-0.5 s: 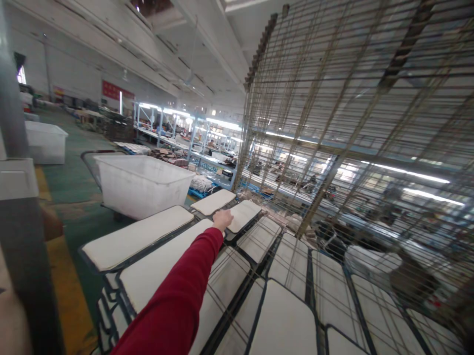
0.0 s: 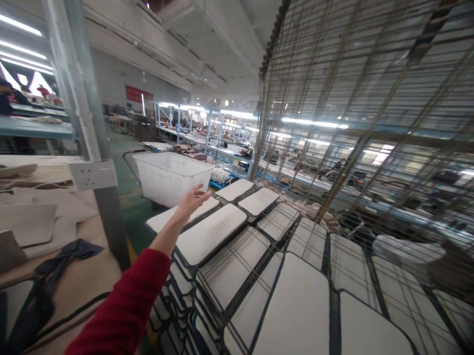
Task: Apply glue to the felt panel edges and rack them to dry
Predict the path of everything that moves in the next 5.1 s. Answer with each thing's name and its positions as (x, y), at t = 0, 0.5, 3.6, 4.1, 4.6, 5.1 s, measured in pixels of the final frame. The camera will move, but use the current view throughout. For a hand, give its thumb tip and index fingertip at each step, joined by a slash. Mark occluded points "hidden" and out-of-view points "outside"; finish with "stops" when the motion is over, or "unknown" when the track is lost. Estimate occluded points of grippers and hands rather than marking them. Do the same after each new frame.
white felt panel with dark edging: (298, 308) (298, 308) (184, 301) (170, 305) (152, 328) outside
left hand: (210, 191)/(204, 187) outside/(209, 320) outside/(134, 337) outside/(117, 343) outside unknown

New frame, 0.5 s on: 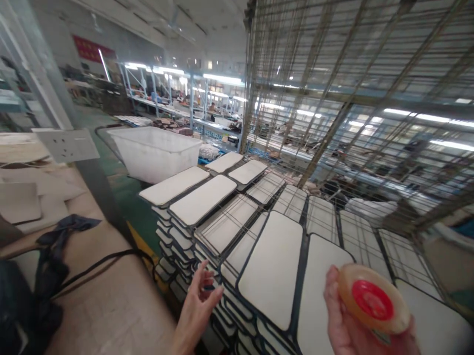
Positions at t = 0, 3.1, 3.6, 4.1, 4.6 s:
white felt panel with dark edging: (273, 266) (190, 244) (179, 247) (168, 261) (129, 350)
glue bottle with red nozzle: (373, 301) hidden hidden hidden (269, 284)
left hand: (221, 281)/(208, 260) (150, 303)/(147, 274) (139, 305)/(134, 280) (113, 339)/(108, 307) outside

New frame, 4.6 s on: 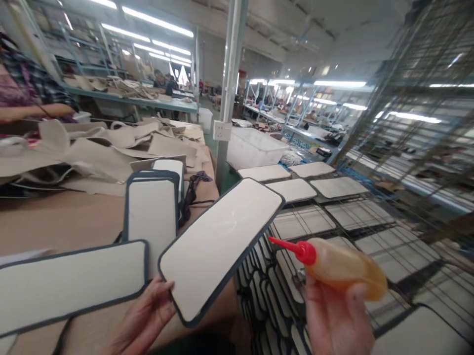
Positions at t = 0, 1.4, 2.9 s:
white felt panel with dark edging: (222, 244) (147, 241) (119, 245)
glue bottle with red nozzle: (339, 267) (228, 236) (201, 262)
left hand: (179, 284)/(174, 260) (70, 302)/(84, 271) (41, 303)/(60, 267)
right hand: (363, 276)/(352, 254) (221, 244)/(242, 227) (204, 268)/(218, 251)

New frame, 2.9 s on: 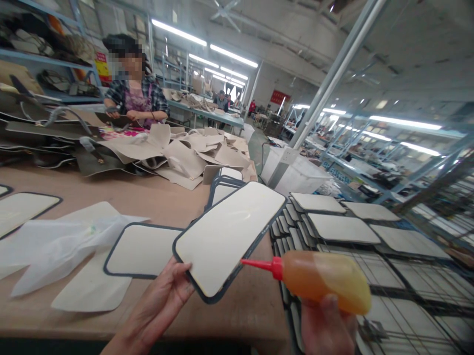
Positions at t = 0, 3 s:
glue bottle with red nozzle: (320, 279) (346, 256)
right hand: (332, 285)/(335, 275) (355, 262)/(365, 251)

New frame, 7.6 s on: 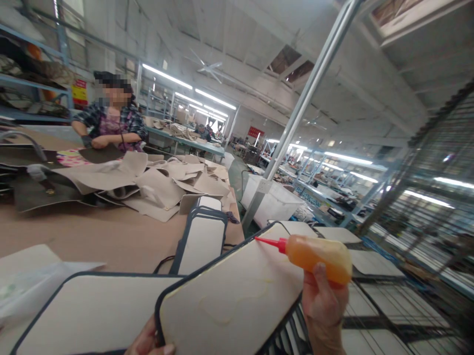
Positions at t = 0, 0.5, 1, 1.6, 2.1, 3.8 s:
white felt panel with dark edging: hidden (229, 301) (220, 305) (207, 282) (210, 276) hidden
glue bottle with red nozzle: (315, 257) (282, 264) (244, 278) (306, 296) (302, 308) hidden
right hand: (317, 259)/(327, 253) (284, 269)/(295, 254) (242, 287)/(261, 263) (314, 301)/(314, 285) (301, 311)/(313, 295) unknown

